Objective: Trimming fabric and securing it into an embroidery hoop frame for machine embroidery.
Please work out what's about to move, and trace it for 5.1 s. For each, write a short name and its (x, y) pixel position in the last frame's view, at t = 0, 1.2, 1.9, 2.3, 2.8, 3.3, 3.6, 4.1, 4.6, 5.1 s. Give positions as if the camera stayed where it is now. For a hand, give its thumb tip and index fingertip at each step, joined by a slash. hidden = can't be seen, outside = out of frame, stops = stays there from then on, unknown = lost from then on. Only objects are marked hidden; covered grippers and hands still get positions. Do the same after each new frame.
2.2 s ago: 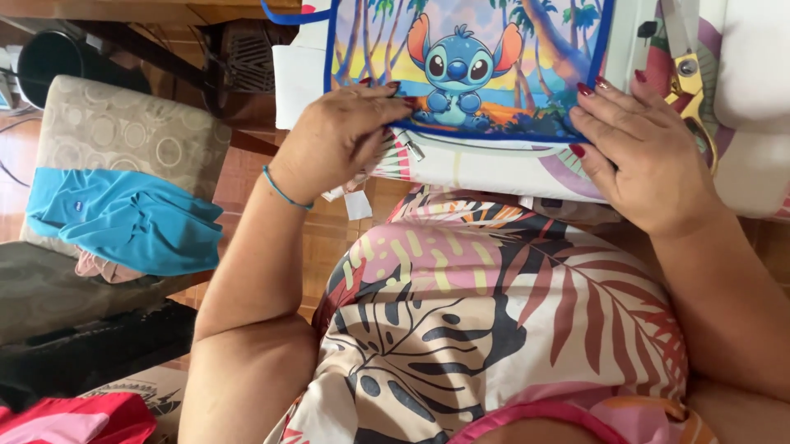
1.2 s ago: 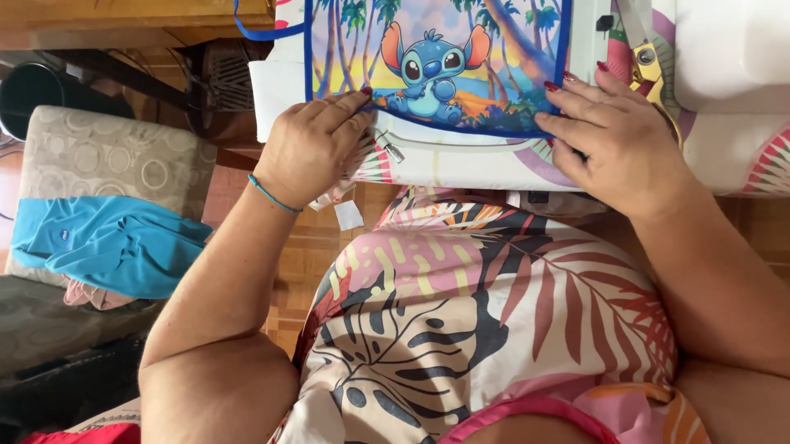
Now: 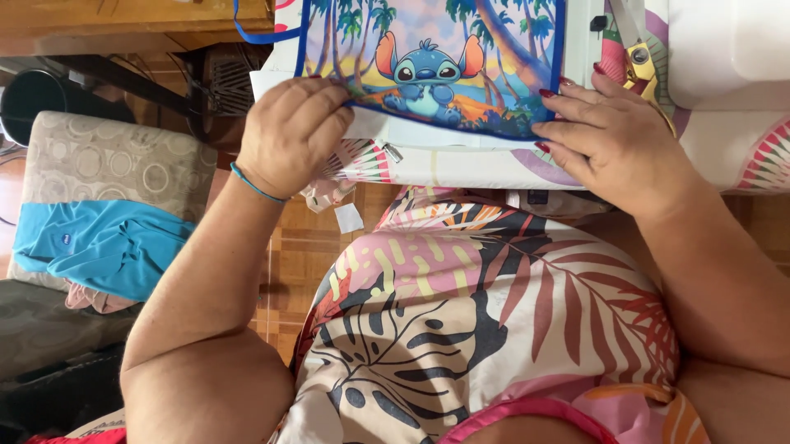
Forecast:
light grey inner embroidery hoop: hidden hidden hidden hidden hidden hidden hidden outside outside (646, 52)
left hand: (343, 106)/(350, 109) (350, 127)/(363, 117) (352, 123)/(365, 119) (352, 119)/(362, 118) (335, 127)/(362, 116) (393, 105)/(400, 51) (394, 105)/(386, 40) (392, 111)/(385, 41) (389, 101)/(385, 37) (390, 98)/(383, 35)
right hand: (549, 138)/(538, 125) (571, 97)/(562, 96) (565, 69)/(554, 60) (558, 132)/(543, 116) (552, 115)/(527, 77) (542, 127)/(533, 74) (541, 127)/(535, 77) (535, 122)/(534, 71) outside (570, 182)/(536, 158)

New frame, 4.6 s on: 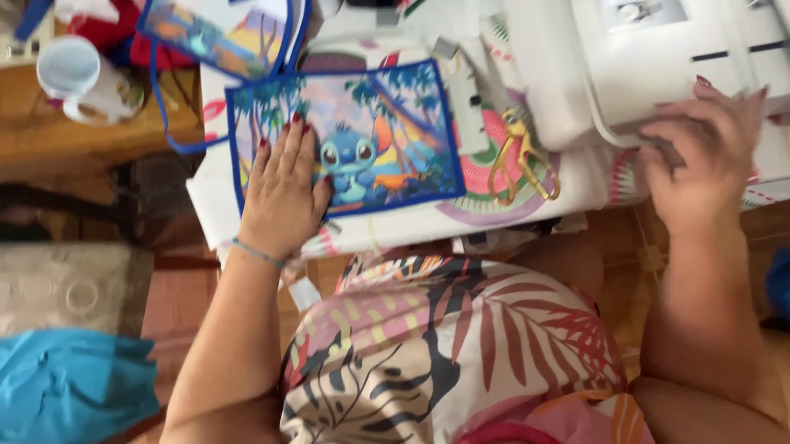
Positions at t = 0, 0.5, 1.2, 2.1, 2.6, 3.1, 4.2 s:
light grey inner embroidery hoop: (660, 55) (500, 120) (358, 111) (372, 120) (366, 129) (365, 131) (372, 134)
left hand: (324, 179)/(311, 129) (324, 177)/(309, 128) (327, 186)/(307, 131) (325, 176)/(306, 126) (289, 154)/(294, 116) (292, 112)/(294, 112) (299, 117)/(296, 115)
right hand: (635, 148)/(651, 126) (484, 219)/(451, 205) (349, 202)/(315, 185) (433, 139)/(413, 109) stops

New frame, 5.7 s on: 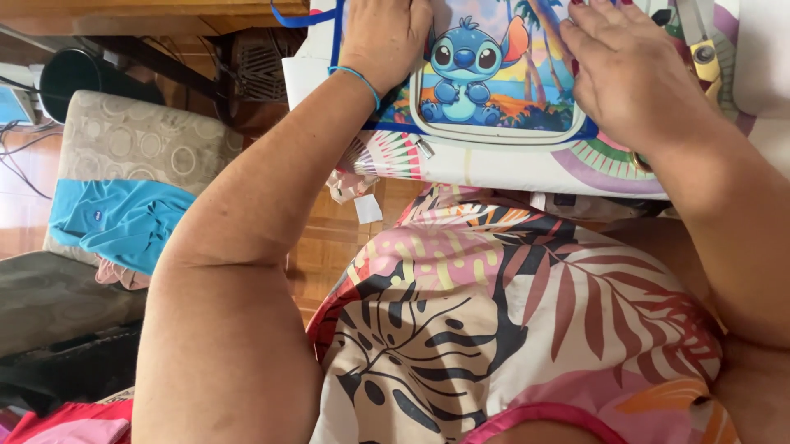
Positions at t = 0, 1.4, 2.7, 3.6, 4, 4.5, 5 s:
light grey inner embroidery hoop: (499, 44) (508, 26) (511, 28) (510, 27) (511, 26) (504, 39) (511, 44)
white stabilizer sheet: (305, 79) (305, 79) (305, 79) (305, 79) (305, 79) (305, 79) (321, 81)
left hand: outside/(406, 7) (440, 17)/outside outside outside outside (478, 66)/outside (481, 71)/outside

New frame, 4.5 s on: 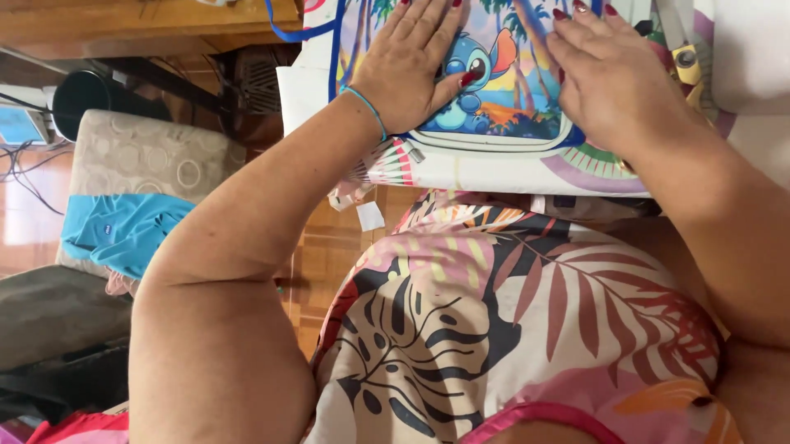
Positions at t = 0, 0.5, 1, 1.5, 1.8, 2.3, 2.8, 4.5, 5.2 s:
light grey inner embroidery hoop: (490, 52) (496, 56) (494, 51) (491, 44) (490, 45) (491, 38) (489, 35) (481, 46) (487, 49)
white stabilizer sheet: (304, 91) (304, 98) (308, 91) (304, 81) (307, 81) (306, 78) (295, 91) (295, 88) (307, 30)
left hand: (466, 77)/(462, 6) (468, 83)/(447, 14) (446, 172)/(436, 123) (463, 153)/(442, 121) (460, 145)/(440, 123) (455, 150)/(454, 123) (459, 138)/(462, 106) (473, 151)/(485, 121) (338, 81)/(364, 49)
right hand: (570, 74)/(548, 39) (566, 69)/(547, 33) (539, 164)/(533, 134) (498, 167)/(499, 130) (505, 170)/(506, 132) (535, 162)/(535, 108) (490, 49)/outside unknown

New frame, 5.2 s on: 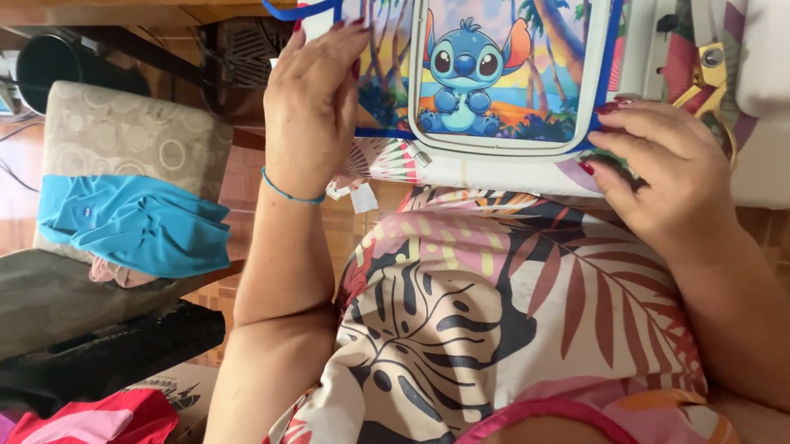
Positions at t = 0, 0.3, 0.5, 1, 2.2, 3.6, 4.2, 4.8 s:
light grey inner embroidery hoop: (509, 49) (507, 48) (504, 46) (503, 42) (504, 48) (501, 52) (504, 45) (504, 30)
white stabilizer sheet: (315, 27) (293, 59) (282, 90) (302, 91) stops
left hand: (344, 78)/(374, 44) (339, 95)/(356, 72) (391, 68)/(385, 66) (424, 32)/(392, 34) (399, 90)/(394, 89) (381, 136)/(398, 118) (380, 143)/(399, 127) (425, 15)/outside
right hand: (591, 155)/(594, 136) (577, 153)/(577, 128) (585, 106)/(572, 67) (584, 71)/(600, 15) (589, 58)/(589, 17) (598, 63)/(580, 29) (597, 58)/(581, 28) (591, 60)/(581, 20)

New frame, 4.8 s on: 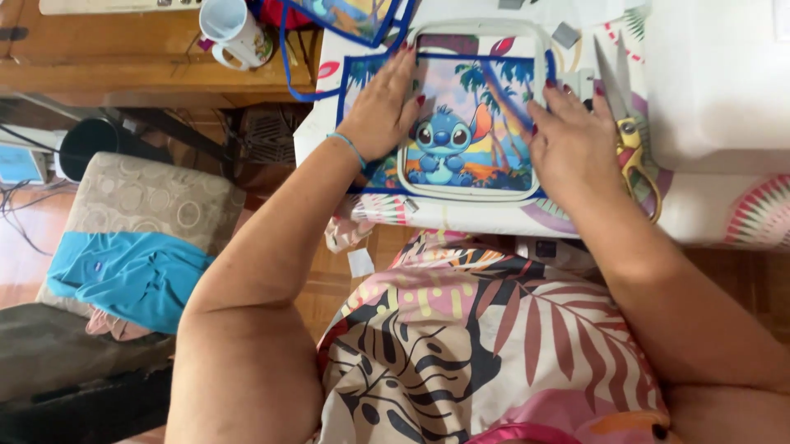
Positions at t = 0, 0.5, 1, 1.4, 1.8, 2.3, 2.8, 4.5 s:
Stitch-print fabric panel with blue trim: (444, 125) (443, 123) (443, 123) (443, 123) (437, 122) (443, 119) (432, 124) (430, 141)
light grey inner embroidery hoop: (473, 110) (474, 111) (472, 110) (471, 118) (466, 118) (473, 113) (461, 121) (462, 145)
grey outer embroidery hoop with bracket and screw: (475, 112) (475, 112) (475, 112) (475, 112) (475, 112) (476, 116) (464, 124) (466, 150)
white stabilizer sheet: (314, 133) (314, 133) (314, 133) (314, 133) (314, 133) (327, 148) (320, 137) (296, 135)
left hand: (414, 99)/(414, 54) (413, 94)/(411, 52) (405, 90)/(410, 55) (409, 91)/(414, 81) (442, 119)/(420, 88) (460, 188)/(471, 169) (459, 201)/(470, 190) (394, 181)/(410, 160)
right hand: (540, 131)/(529, 103) (539, 133)/(528, 105) (540, 131)/(528, 105) (536, 131)/(529, 103) (529, 125)/(527, 104) (540, 169)/(534, 157) (524, 194)/(513, 190) (460, 112)/(455, 93)

